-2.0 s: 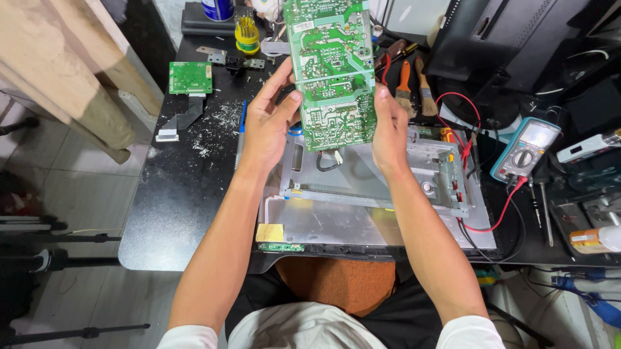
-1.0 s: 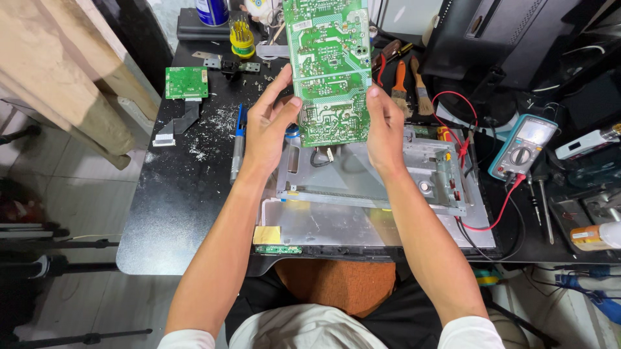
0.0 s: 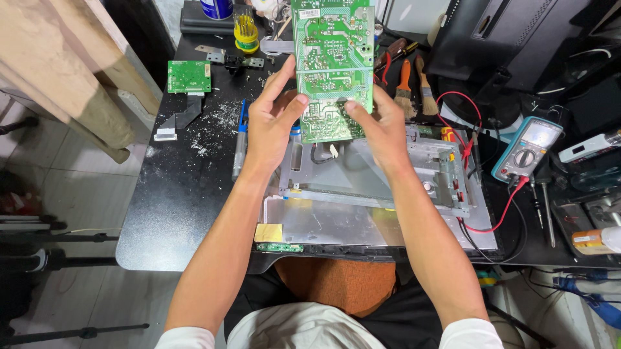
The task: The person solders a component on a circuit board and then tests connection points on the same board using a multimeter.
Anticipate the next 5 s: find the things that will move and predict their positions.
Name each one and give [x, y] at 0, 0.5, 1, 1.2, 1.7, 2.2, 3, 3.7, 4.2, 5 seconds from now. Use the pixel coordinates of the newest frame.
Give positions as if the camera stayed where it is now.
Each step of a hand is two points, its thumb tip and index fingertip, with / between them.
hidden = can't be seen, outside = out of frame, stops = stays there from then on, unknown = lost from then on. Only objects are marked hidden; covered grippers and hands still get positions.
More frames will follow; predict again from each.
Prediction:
large green circuit board: [334, 64] [327, 60] [312, 57] [315, 58] [334, 65] [328, 68] [341, 79] [363, 106] [364, 116] [363, 121]
red multimeter probe: [468, 151] [468, 151] [468, 151] [468, 151] [468, 151] [468, 151] [465, 120] [463, 93] [454, 89] [463, 88]
black multimeter probe: hidden hidden hidden hidden hidden hidden hidden [449, 116] [435, 116] [434, 110]
left hand: [308, 99]/[293, 59] [297, 93]/[283, 57] [295, 103]/[284, 67] [300, 103]/[287, 66] [312, 112]/[305, 74] [307, 114]/[299, 77] [313, 118]/[308, 84] [330, 134]/[330, 102] [337, 139]/[338, 109] [337, 142]/[329, 112]
right hand: [351, 103]/[351, 83] [343, 119]/[342, 82] [382, 91]/[368, 73] [434, 83]/[428, 70] [546, 143]/[565, 133] [538, 146]/[530, 140] [455, 131]/[466, 125] [474, 83]/[465, 80] [457, 91]/[454, 89] [465, 89]/[465, 87]

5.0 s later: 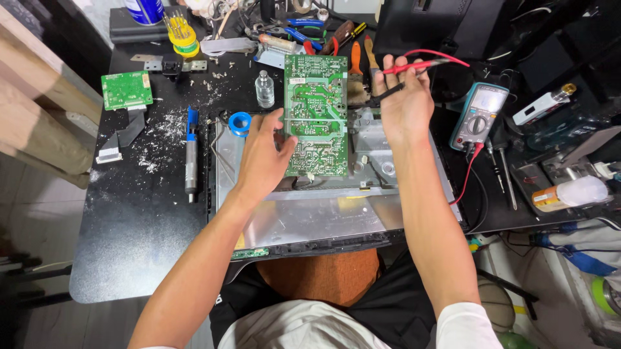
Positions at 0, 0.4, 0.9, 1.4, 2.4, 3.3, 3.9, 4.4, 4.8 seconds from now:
red multimeter probe: [409, 67] [395, 46] [380, 42] [382, 42] [374, 54] [374, 61] [377, 56] [351, 61] [344, 60]
black multimeter probe: [388, 93] [377, 74] [366, 74] [367, 73] [365, 77] [377, 75] [384, 71] [373, 74] [361, 68]
left hand: [294, 140]/[281, 110] [292, 141]/[280, 111] [286, 141]/[281, 112] [286, 142]/[281, 111] [288, 142]/[281, 110] [288, 143]/[279, 110] [288, 141]/[280, 108] [288, 142]/[278, 112] [290, 142]/[288, 130]
right hand: [415, 68]/[414, 66] [396, 51]/[401, 42] [381, 47]/[390, 34] [382, 47]/[389, 35] [373, 56]/[377, 47] [371, 71]/[379, 63] [376, 68]/[386, 61] [361, 74]/[369, 66] [341, 78]/[354, 68]

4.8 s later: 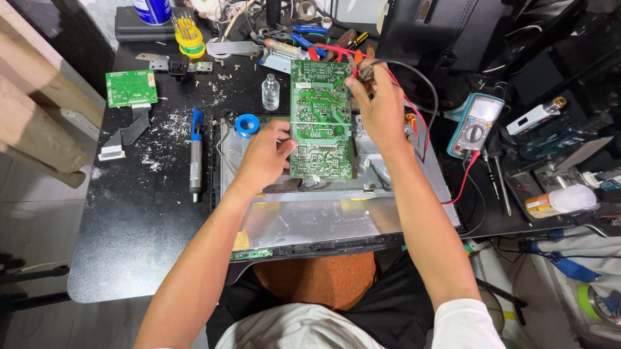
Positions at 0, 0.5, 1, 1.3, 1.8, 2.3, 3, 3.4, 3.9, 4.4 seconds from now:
red multimeter probe: [351, 64] [358, 76] [367, 91] [380, 94] [386, 98] [392, 101] [403, 110] [394, 118] [386, 126] [383, 120]
black multimeter probe: [367, 73] [375, 81] [381, 106] [389, 100] [417, 92] [416, 78] [410, 83] [388, 86] [370, 97] [377, 86]
right hand: [347, 82]/[360, 73] [344, 88]/[366, 76] [351, 112]/[361, 85] [363, 99]/[373, 89] [387, 87]/[403, 82] [412, 75]/[402, 81] [411, 76]/[409, 82] [394, 81]/[391, 77] [372, 93]/[366, 87] [380, 83]/[379, 78]

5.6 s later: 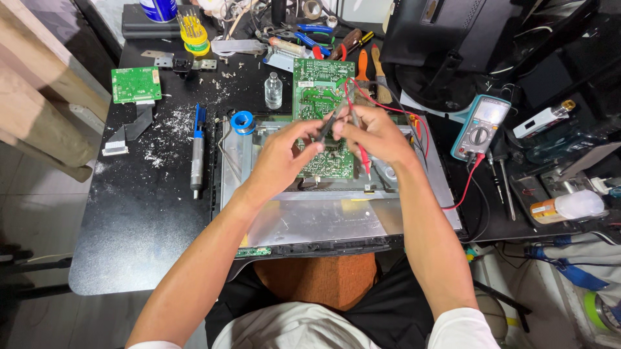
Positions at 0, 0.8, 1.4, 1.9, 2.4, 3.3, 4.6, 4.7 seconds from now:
red multimeter probe: [361, 147] [399, 85] [389, 87] [390, 88] [393, 87] [387, 89] stops
black multimeter probe: [328, 127] [265, 134] [261, 163] [262, 157] stops
left hand: [321, 148]/[322, 123] [284, 143]/[286, 136] [282, 173]/[273, 166] [280, 162]/[275, 156] stops
right hand: [338, 127]/[333, 123] [398, 84]/[408, 79] [381, 86]/[385, 84] [380, 87]/[386, 83] [379, 87]/[390, 82] [374, 91]/[384, 85] stops

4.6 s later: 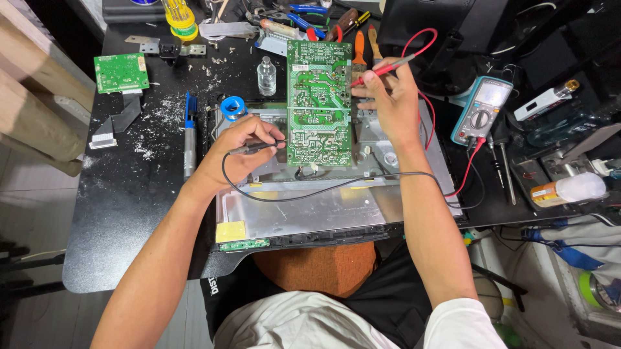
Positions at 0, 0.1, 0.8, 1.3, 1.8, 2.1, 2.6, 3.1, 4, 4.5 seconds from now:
red multimeter probe: [382, 71] [383, 72] [377, 88] [376, 90] [372, 90] [371, 90] [371, 91] [362, 94] stops
right hand: [369, 73]/[378, 68] [367, 75]/[377, 70] [358, 86]/[373, 87] [357, 88]/[370, 90] [352, 90]/[364, 87] [351, 90]/[364, 88] [350, 91]/[362, 89] [349, 98]/[356, 89] [352, 99]/[357, 95] [353, 99]/[358, 95]

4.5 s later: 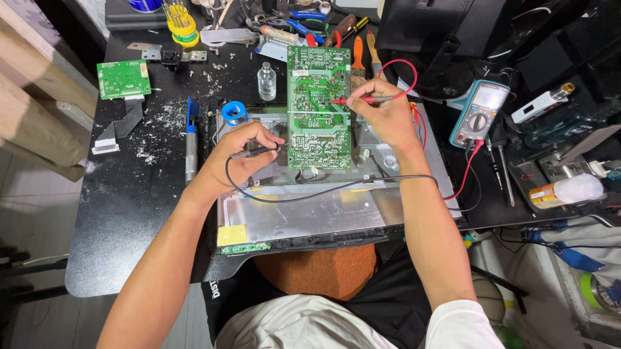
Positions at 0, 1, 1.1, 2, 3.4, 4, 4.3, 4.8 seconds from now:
red multimeter probe: [361, 101] [357, 102] [357, 102] [359, 102] [354, 108] [348, 108] [343, 111] [341, 108]
right hand: [350, 102]/[355, 98] [347, 104]/[352, 101] [347, 104]/[352, 101] [348, 105]/[353, 102] [342, 113]/[348, 109] [338, 113]/[343, 107] [335, 117]/[337, 110] [335, 116]/[334, 107]

